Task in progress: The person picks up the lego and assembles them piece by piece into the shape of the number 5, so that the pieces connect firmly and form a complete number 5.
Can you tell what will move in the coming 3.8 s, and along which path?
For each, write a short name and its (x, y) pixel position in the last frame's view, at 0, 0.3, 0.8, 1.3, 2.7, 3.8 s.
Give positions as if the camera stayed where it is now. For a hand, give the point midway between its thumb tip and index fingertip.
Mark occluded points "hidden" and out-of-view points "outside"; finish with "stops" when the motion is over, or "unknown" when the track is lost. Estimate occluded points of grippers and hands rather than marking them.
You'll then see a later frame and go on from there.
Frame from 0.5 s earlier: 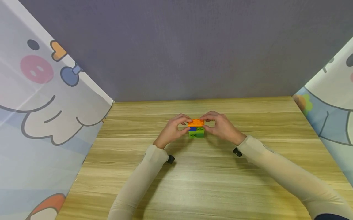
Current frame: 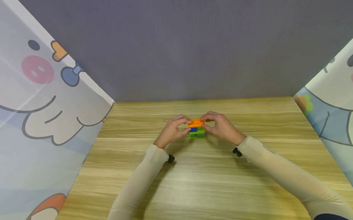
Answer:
left hand: (192, 128) (191, 129) (192, 128) (189, 117) (191, 122) (195, 127)
right hand: (201, 125) (201, 125) (202, 124) (203, 127) (204, 135) (204, 136)

